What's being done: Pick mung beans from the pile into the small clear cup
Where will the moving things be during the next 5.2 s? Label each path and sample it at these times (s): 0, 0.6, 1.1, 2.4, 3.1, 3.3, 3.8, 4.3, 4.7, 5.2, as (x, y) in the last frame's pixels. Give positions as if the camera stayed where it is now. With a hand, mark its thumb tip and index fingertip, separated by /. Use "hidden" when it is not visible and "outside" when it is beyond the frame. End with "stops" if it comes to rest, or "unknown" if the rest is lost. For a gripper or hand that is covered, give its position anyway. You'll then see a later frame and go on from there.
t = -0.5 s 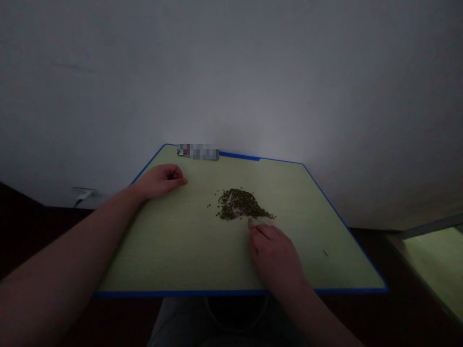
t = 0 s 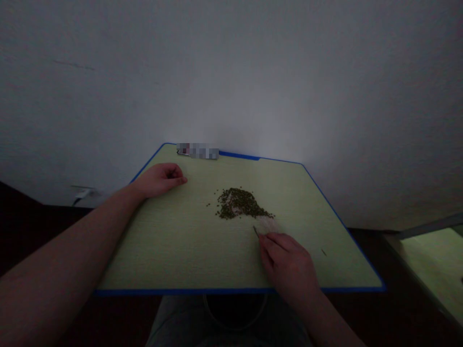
clear plastic protractor: (259, 234) (251, 226) (239, 229) (251, 226) (248, 228) (250, 224) (247, 229) (243, 226) stops
right hand: (264, 242)/(257, 238) (255, 232)/(248, 229) (244, 236)/(236, 235) (257, 234)/(249, 231) (254, 235)/(246, 232) (254, 230)/(247, 227) (252, 237)/(244, 234) (248, 233)/(240, 233) (248, 231)/(240, 231) (245, 231)/(236, 232)

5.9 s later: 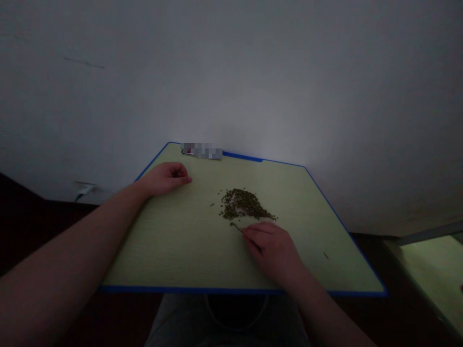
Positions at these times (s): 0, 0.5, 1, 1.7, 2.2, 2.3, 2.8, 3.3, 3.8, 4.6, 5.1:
clear plastic protractor: (242, 229) (249, 226) (246, 229) (242, 227) (237, 224) (234, 221) (226, 230) (240, 245) (242, 257) (246, 277) (233, 244)
right hand: (246, 235)/(238, 236) (255, 230)/(248, 230) (245, 230)/(237, 228) (245, 230)/(238, 231) (243, 224)/(235, 222) (240, 221)/(232, 218) (228, 225)/(219, 220) (243, 239)/(236, 238) (249, 252)/(241, 245) (255, 280)/(246, 271) (240, 242)/(233, 235)

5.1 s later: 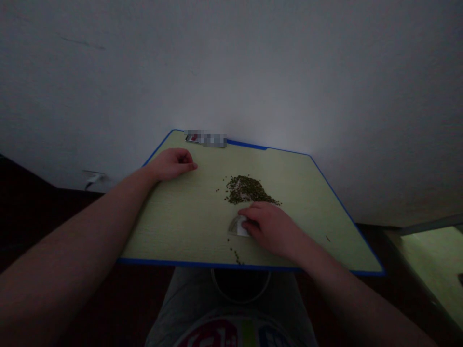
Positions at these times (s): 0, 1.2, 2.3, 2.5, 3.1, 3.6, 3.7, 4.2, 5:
clear plastic protractor: (239, 226) (241, 252) (231, 243) (230, 248) (247, 256) (260, 246) (261, 239) (248, 226) (244, 201)
right hand: (246, 223)/(239, 217) (245, 248)/(236, 245) (240, 239)/(228, 238) (238, 243)/(228, 244) (256, 252)/(247, 253) (269, 245)/(261, 244) (274, 243)/(263, 240) (267, 235)/(247, 225) (253, 207)/(243, 201)

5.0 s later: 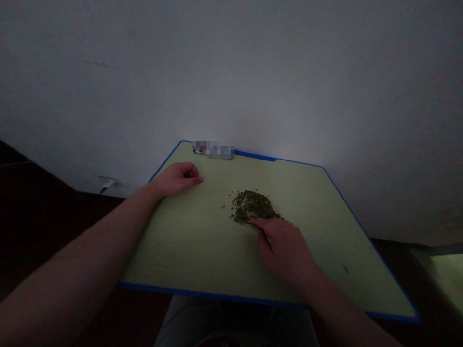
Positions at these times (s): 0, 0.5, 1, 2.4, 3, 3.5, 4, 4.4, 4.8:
clear plastic protractor: (251, 223) (252, 220) (251, 218) (218, 227) (264, 233) (277, 230) (258, 228) (252, 215) (250, 219)
right hand: (262, 231)/(250, 222) (261, 230)/(251, 221) (259, 230)/(247, 220) (207, 246)/(206, 233) (271, 256)/(255, 233) (286, 254)/(273, 234) (275, 242)/(262, 231) (266, 222)/(252, 213) (263, 225)/(248, 214)

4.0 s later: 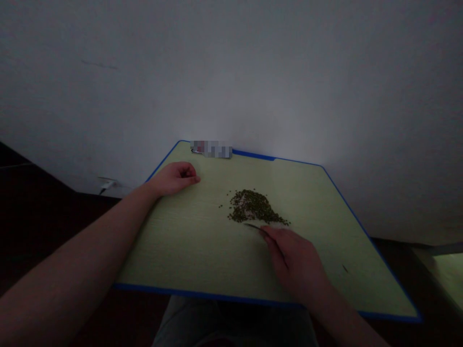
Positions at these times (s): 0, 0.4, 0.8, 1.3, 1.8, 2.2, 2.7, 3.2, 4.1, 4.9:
clear plastic protractor: (255, 227) (249, 215) (247, 218) (250, 228) (249, 222) (246, 221) (226, 236) (238, 252) (253, 278) (254, 275)
right hand: (272, 241)/(259, 230) (263, 221)/(250, 212) (260, 224)/(245, 214) (266, 234)/(252, 226) (260, 228)/(247, 220) (254, 227)/(241, 221) (238, 229)/(225, 234) (251, 243)/(238, 249) (269, 271)/(258, 277) (270, 275)/(256, 272)

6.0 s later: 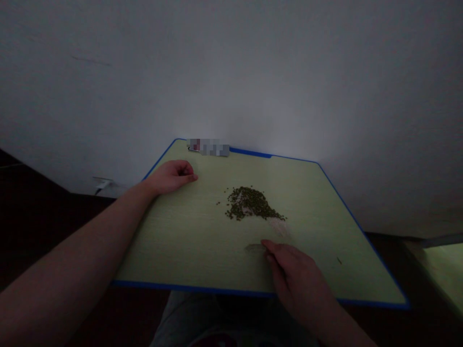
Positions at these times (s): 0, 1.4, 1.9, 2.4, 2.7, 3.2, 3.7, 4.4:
clear plastic protractor: (257, 249) (247, 214) (247, 222) (244, 225) (244, 219) (244, 213) (244, 229) (227, 232)
right hand: (272, 257)/(258, 243) (258, 220)/(247, 213) (260, 223)/(250, 218) (258, 225)/(248, 219) (255, 222)/(245, 216) (254, 216)/(242, 212) (259, 226)/(247, 224) (241, 249)/(225, 233)

